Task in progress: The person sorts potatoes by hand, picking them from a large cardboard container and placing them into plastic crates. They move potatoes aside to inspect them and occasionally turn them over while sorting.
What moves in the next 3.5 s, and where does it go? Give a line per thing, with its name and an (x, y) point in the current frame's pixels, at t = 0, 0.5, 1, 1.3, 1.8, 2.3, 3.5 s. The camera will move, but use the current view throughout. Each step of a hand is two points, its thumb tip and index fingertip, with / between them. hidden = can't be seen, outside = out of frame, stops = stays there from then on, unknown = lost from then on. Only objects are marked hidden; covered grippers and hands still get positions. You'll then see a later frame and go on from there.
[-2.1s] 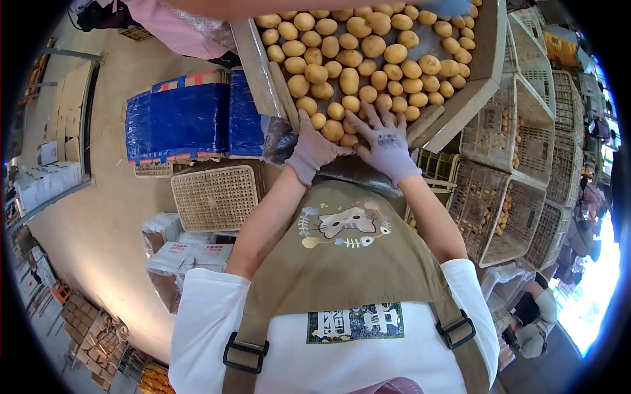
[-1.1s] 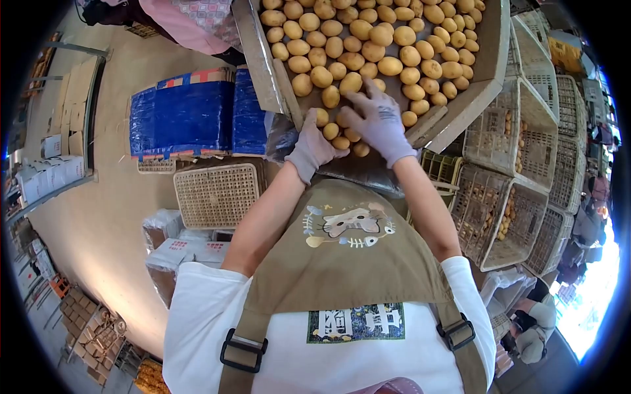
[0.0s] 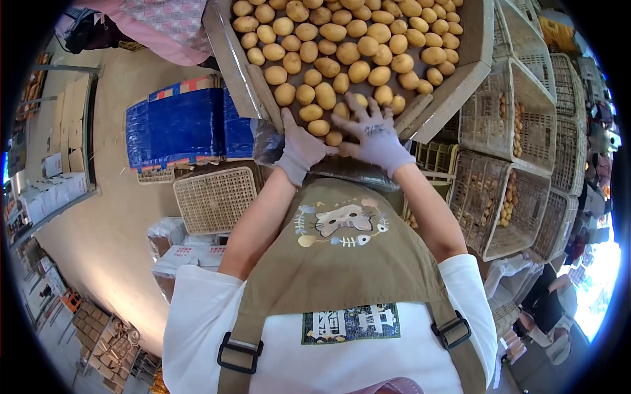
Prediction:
oval yellow potato: (359, 72) (354, 74) (511, 160) (524, 287) hidden hidden hidden
right hand: (342, 142)/(336, 115) (357, 99)/(348, 78) (497, 168)/(482, 152) (529, 253)/(526, 243) (355, 144)/(357, 122) (371, 102)/(368, 84) (301, 106)/(298, 94)

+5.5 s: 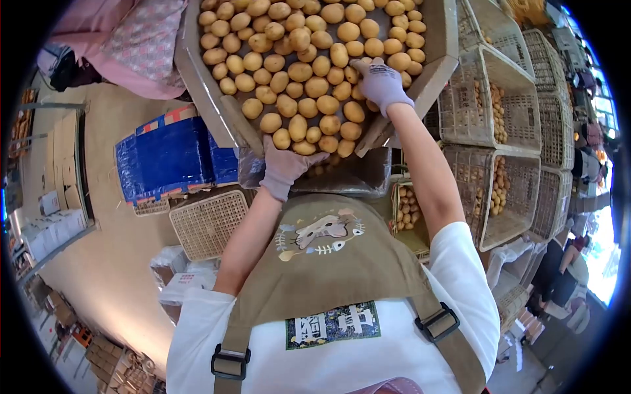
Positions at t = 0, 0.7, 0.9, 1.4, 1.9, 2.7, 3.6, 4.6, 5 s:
small yellow potato: (353, 73) (441, 46) (519, 98) hidden hidden hidden hidden hidden hidden
oblong yellow potato: hidden hidden hidden (323, 110) (317, 129) (333, 122) hidden hidden hidden
left hand: (316, 152)/(304, 117) (273, 132)/(298, 110) (274, 129)/(302, 111) (277, 144)/(293, 127) (259, 132)/(296, 122) (255, 129)/(305, 117) (274, 127)/(302, 121) (260, 130)/(296, 120) (259, 130)/(297, 123)
right hand: (365, 76)/(357, 63) (427, 60)/(437, 47) (419, 97)/(428, 77) (336, 138)/(334, 116) (329, 151)/(320, 128) (346, 109)/(323, 112) (487, 167)/(492, 157) (325, 111)/(324, 98) (314, 100)/(325, 78)

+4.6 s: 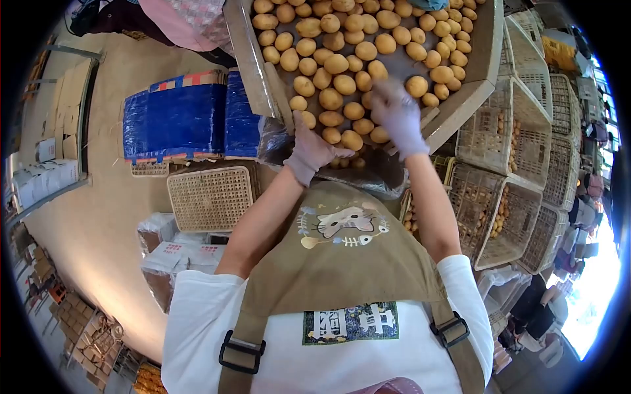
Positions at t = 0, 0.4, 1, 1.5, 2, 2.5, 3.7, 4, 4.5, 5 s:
small yellow potato: hidden (369, 82) (499, 217) (536, 292) hidden hidden hidden hidden hidden hidden
yellow potato: hidden hidden hidden hidden (421, 90) (456, 87) hidden hidden hidden hidden
left hand: (297, 106)/(333, 105) (295, 106)/(332, 108) (296, 104)/(339, 108) (315, 104)/(343, 106) (301, 105)/(337, 106) (300, 104)/(338, 104) (313, 105)/(345, 108) (306, 113)/(331, 115) (294, 106)/(326, 113) (306, 110)/(328, 109)
right hand: (367, 103)/(368, 89) (360, 89)/(372, 71) (315, 116)/(315, 98) (535, 280)/(548, 284) (425, 102)/(428, 89) (445, 84)/(452, 68) (504, 189)/(518, 183) (375, 153)/(378, 130) (359, 146)/(355, 117) (365, 117)/(369, 91)

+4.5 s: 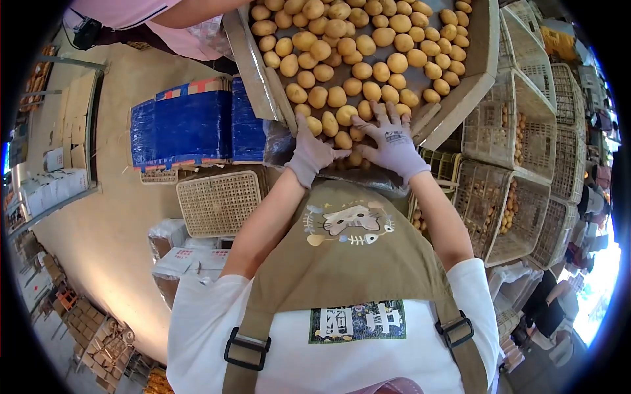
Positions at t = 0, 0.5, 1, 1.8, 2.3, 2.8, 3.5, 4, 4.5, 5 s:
large round yellow potato: hidden hidden hidden (400, 93) (367, 91) hidden hidden hidden hidden hidden
brownish yellow potato: hidden hidden hidden hidden hidden hidden hidden hidden (345, 90) (357, 95)
left hand: (297, 109)/(328, 115) (308, 112)/(330, 111) (297, 104)/(332, 104) (302, 106)/(335, 104) (319, 117)/(336, 115) (315, 112)/(331, 113) (316, 115)/(332, 111) (296, 110)/(324, 115) (302, 111)/(337, 108) (300, 113)/(335, 110)
right hand: (362, 146)/(357, 117) (366, 117)/(369, 90) (360, 135)/(356, 112) (391, 103)/(402, 82) (367, 118)/(369, 92) (365, 88)/(359, 75) (385, 119)/(387, 95) (343, 131)/(335, 110) (349, 105)/(344, 89) (365, 96)/(355, 84)

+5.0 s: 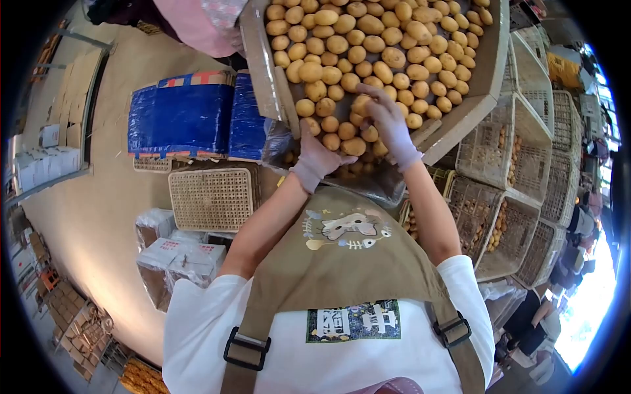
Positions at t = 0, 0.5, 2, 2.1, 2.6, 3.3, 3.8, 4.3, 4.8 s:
brownish yellow potato: (362, 104) (433, 193) hidden hidden hidden hidden hidden hidden hidden
oval golden potato: hidden hidden hidden hidden hidden (331, 126) (427, 182) hidden hidden
left hand: (303, 115)/(337, 116) (310, 115)/(342, 117) (310, 109)/(341, 114) (310, 111)/(341, 115) (329, 131)/(336, 120) (296, 109)/(336, 116) (306, 107)/(335, 106) (319, 120)/(333, 120) (303, 109)/(338, 114)
right hand: (370, 105)/(361, 93) (432, 195)/(428, 185) unknown

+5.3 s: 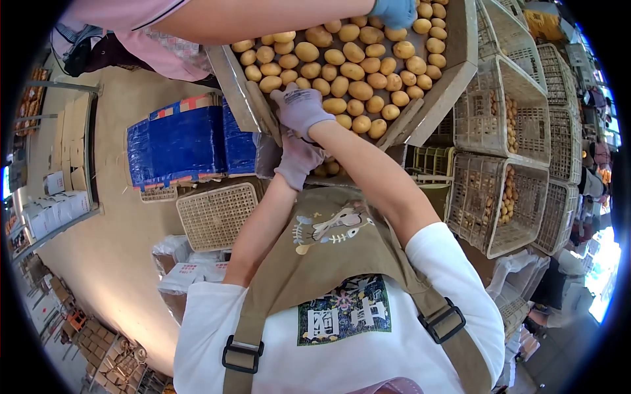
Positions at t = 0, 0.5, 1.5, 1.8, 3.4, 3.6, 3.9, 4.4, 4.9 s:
small yellow potato: (289, 89) (529, 114) hidden hidden hidden hidden hidden hidden hidden
round yellow potato: hidden hidden (404, 65) (436, 185) hidden hidden hidden hidden hidden
large oblong yellow potato: hidden hidden hidden hidden (361, 72) (541, 80) hidden hidden hidden
left hand: (282, 116)/(315, 113) (285, 116)/(317, 114) (282, 118)/(314, 118) (282, 118)/(313, 119) (340, 144)/(323, 109) (300, 113)/(322, 108) (300, 115)/(321, 110) (292, 117)/(318, 113) (305, 138)/(310, 133)
right hand: (280, 110)/(276, 99) (421, 116)/(424, 98) (397, 70)/(409, 55) (435, 184)/(445, 172) (358, 75)/(366, 60) (516, 73)/(544, 51) unknown

